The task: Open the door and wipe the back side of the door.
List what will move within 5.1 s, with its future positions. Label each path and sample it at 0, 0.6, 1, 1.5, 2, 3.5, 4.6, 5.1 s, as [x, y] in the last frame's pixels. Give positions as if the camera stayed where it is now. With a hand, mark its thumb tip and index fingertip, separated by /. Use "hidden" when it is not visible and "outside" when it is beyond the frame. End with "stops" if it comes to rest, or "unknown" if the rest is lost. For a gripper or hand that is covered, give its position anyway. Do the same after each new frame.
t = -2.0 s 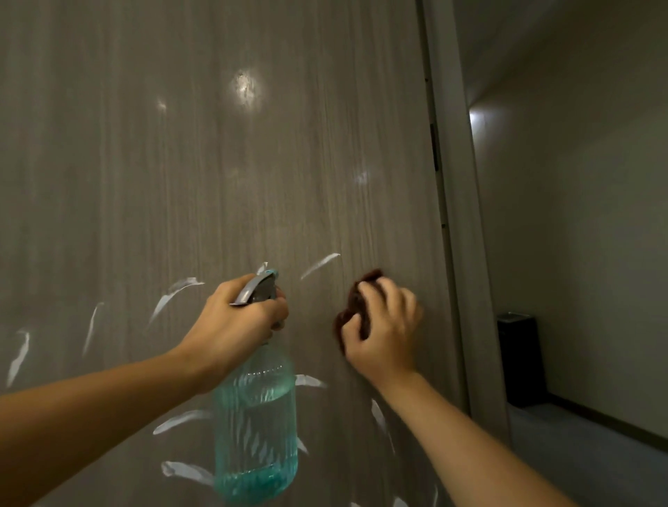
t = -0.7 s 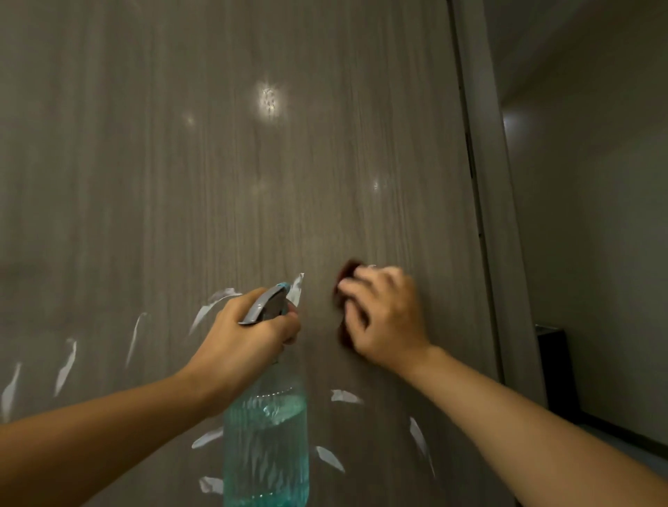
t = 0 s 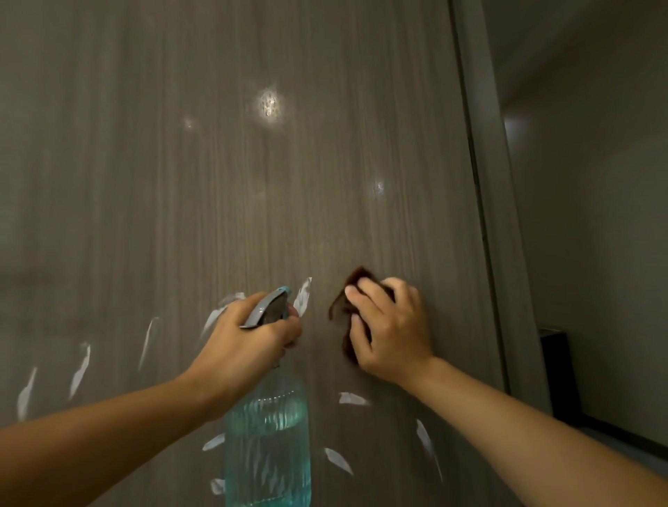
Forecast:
teal spray bottle: [267, 424] [264, 435] [261, 439] [322, 463] [312, 431] [339, 432] [285, 470] [263, 471]
dark brown cloth: [355, 307] [360, 349] [370, 347] [373, 337] [358, 337] [414, 275] [356, 333] [350, 252]
left hand: [290, 325]/[290, 332] [295, 325]/[295, 330] [291, 328]/[290, 331] [342, 343]/[337, 353] [319, 323]/[327, 321] [361, 337]/[362, 336] [307, 367]/[310, 363] [279, 357]/[272, 370]
right hand: [356, 311]/[354, 285] [378, 389]/[350, 314] [372, 365]/[382, 329] [373, 338]/[373, 308] [362, 353]/[357, 305] [402, 287]/[409, 262] [346, 350]/[350, 316] [344, 256]/[358, 244]

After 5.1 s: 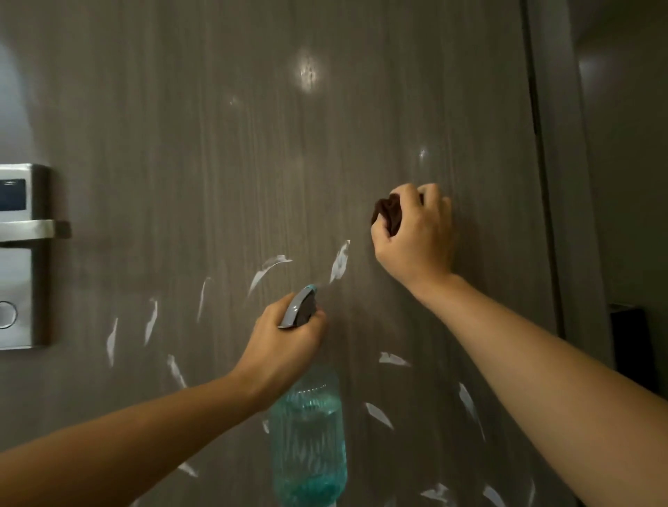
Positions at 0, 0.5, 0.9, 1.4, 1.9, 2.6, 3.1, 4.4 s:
teal spray bottle: [307, 415] [294, 403] [259, 415] [250, 414] [232, 425] [238, 448] [234, 448] [225, 445]
dark brown cloth: [389, 213] [345, 226] [356, 218] [347, 227] [333, 260] [322, 328] [339, 280] [335, 288]
left hand: [319, 315]/[313, 327] [309, 310]/[308, 312] [276, 317]/[279, 318] [267, 317]/[273, 315] [264, 317]/[262, 321] [263, 339]/[264, 339] [260, 341]/[262, 339] [246, 342]/[250, 336]
right hand: [382, 218]/[397, 205] [346, 220]/[357, 211] [352, 211]/[362, 195] [343, 219]/[355, 207] [329, 255]/[340, 239] [318, 349]/[321, 295] [340, 313]/[337, 246] [329, 312]/[330, 263]

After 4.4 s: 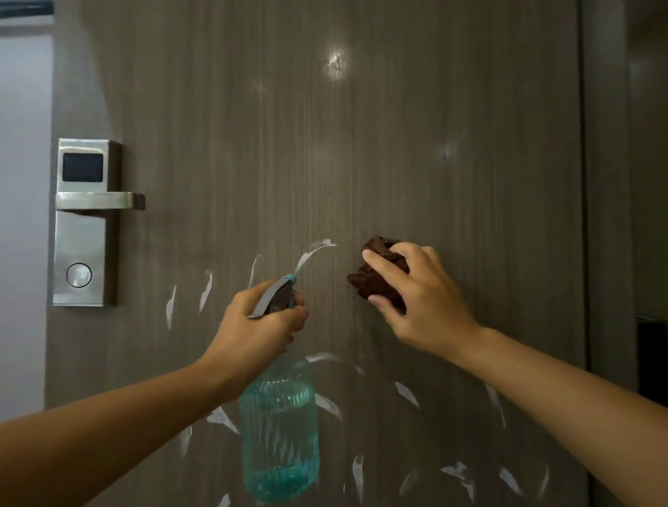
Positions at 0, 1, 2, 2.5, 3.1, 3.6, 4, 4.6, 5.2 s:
teal spray bottle: [279, 404] [263, 395] [209, 391] [213, 379] [210, 399] [210, 394] [161, 418] [123, 431] [100, 436]
dark brown cloth: [379, 273] [364, 273] [295, 295] [293, 294] [305, 267] [311, 198] [241, 319] [241, 288] [233, 225]
left hand: [297, 316]/[302, 311] [295, 290]/[287, 307] [244, 291]/[243, 299] [246, 285]/[244, 291] [242, 306]/[241, 313] [235, 301]/[232, 311] [194, 316]/[193, 322] [168, 329]/[168, 329] [154, 323]/[146, 335]
right hand: [373, 295]/[375, 249] [359, 295]/[367, 248] [287, 315]/[290, 292] [290, 301]/[297, 285] [296, 273]/[309, 259] [306, 193]/[327, 192] [231, 334]/[247, 316] [236, 301]/[248, 280] [221, 233]/[246, 220]

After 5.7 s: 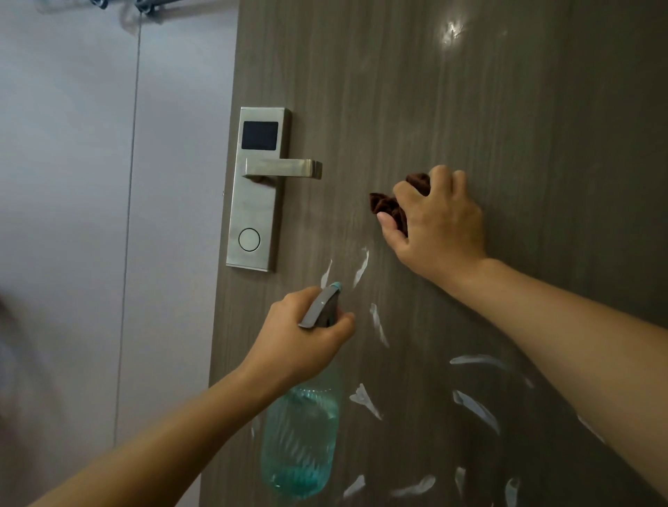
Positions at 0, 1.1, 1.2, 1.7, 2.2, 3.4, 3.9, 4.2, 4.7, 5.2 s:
teal spray bottle: [303, 406] [299, 412] [291, 412] [270, 418] [272, 421] [302, 429] [314, 426] [290, 428] [285, 424] [296, 427]
dark brown cloth: [398, 202] [398, 201] [399, 201] [374, 249] [364, 288] [368, 301] [397, 327] [450, 267] [427, 288] [419, 259]
left hand: [349, 313]/[332, 323] [335, 320]/[322, 328] [329, 317]/[317, 324] [311, 314]/[301, 327] [312, 314]/[303, 326] [334, 318]/[323, 333] [332, 323]/[329, 329] [312, 322]/[314, 326] [309, 321]/[311, 323] [321, 323]/[324, 326]
right hand: [385, 212]/[411, 198] [386, 208]/[408, 197] [386, 205]/[407, 195] [363, 250]/[378, 240] [356, 287]/[371, 274] [360, 312]/[368, 258] [387, 287]/[403, 246] [445, 212]/[468, 137] [410, 327]/[420, 203] [424, 258]/[405, 214]

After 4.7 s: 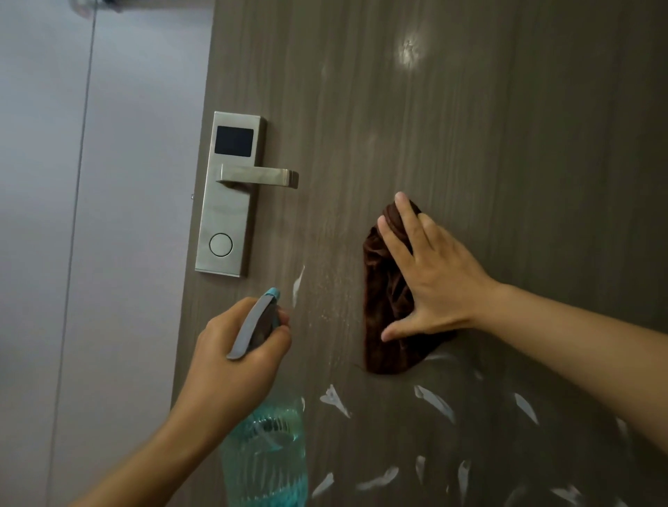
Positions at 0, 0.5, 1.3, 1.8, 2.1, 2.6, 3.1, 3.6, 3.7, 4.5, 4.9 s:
teal spray bottle: [264, 426] [276, 428] [378, 368] [364, 369] [345, 377] [291, 387] [245, 408] [243, 412] [239, 418] [234, 418] [234, 422]
dark brown cloth: [395, 293] [386, 266] [399, 279] [399, 282] [385, 268] [361, 216] [348, 200] [304, 288] [325, 229] [297, 317] [306, 249]
left hand: [286, 325]/[289, 327] [298, 327]/[302, 330] [383, 286]/[384, 282] [374, 287]/[380, 282] [357, 293]/[366, 285] [309, 296]/[316, 287] [269, 311]/[281, 295] [266, 311]/[274, 305] [262, 314]/[270, 312] [258, 310]/[266, 303] [260, 314]/[266, 311]
right hand: [379, 329]/[389, 214] [391, 265]/[375, 224] [385, 297]/[369, 246] [396, 321]/[378, 256] [379, 283]/[379, 264] [364, 221]/[370, 212] [346, 210]/[368, 172] [314, 305]/[300, 270] [325, 248]/[324, 215] [306, 338]/[287, 313] [285, 273]/[299, 237]

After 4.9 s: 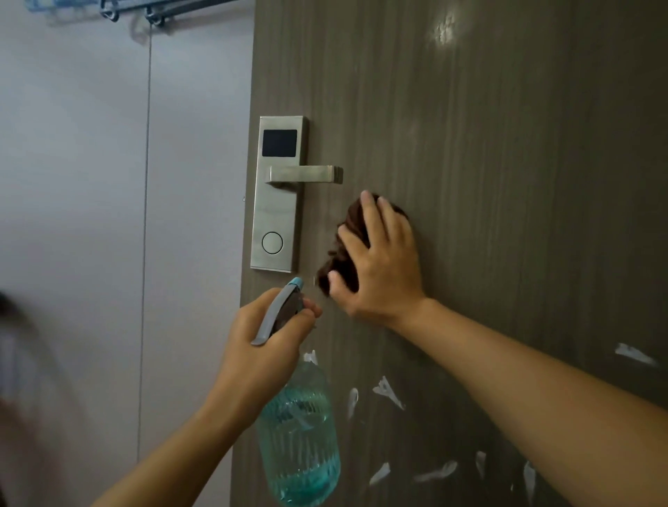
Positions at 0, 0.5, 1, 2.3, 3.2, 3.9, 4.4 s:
teal spray bottle: [296, 408] [291, 415] [297, 443] outside outside outside outside
dark brown cloth: [353, 243] [360, 239] [369, 295] outside outside outside outside
left hand: [314, 307]/[320, 304] [309, 308]/[315, 306] [317, 335]/[328, 324] outside outside outside outside
right hand: [333, 268]/[345, 232] [354, 251]/[363, 195] [382, 325]/[363, 278] outside outside outside outside

